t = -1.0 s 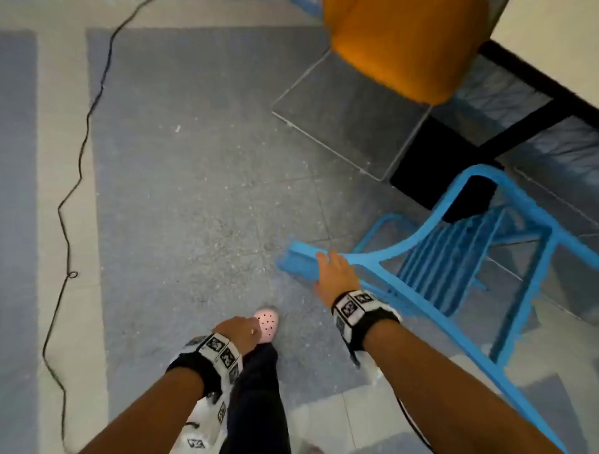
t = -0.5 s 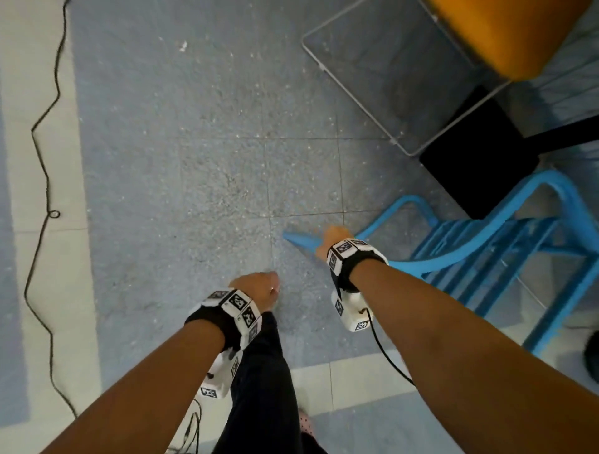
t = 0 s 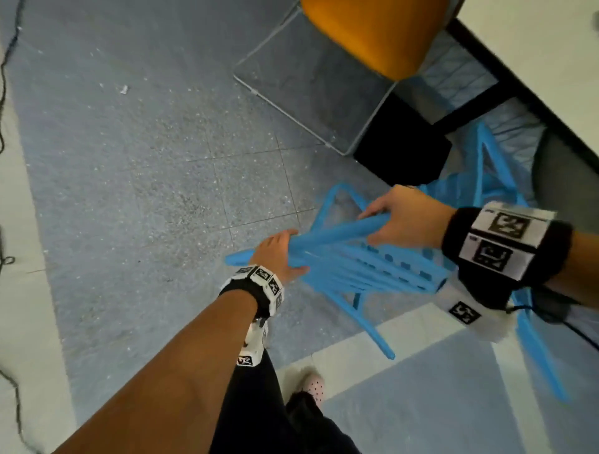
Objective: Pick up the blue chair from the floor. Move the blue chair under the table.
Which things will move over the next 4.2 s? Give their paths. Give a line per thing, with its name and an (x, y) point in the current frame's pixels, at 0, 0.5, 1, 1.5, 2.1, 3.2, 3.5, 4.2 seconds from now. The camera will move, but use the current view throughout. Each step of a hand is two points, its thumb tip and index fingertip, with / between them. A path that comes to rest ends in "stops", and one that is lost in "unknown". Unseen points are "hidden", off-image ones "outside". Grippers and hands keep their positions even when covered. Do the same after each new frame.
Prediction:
blue slatted chair: (407, 253) (537, 437) outside outside outside (575, 404) (558, 319) (564, 309)
left hand: (304, 267)/(297, 239) (417, 348)/(405, 332) outside/(486, 446) outside outside (498, 440)/(464, 404) (488, 338)/(470, 319) (491, 320)/(471, 303)
right hand: (367, 240)/(356, 225) outside/(592, 434) outside outside outside outside (597, 405)/(578, 389) (597, 395)/(580, 379)

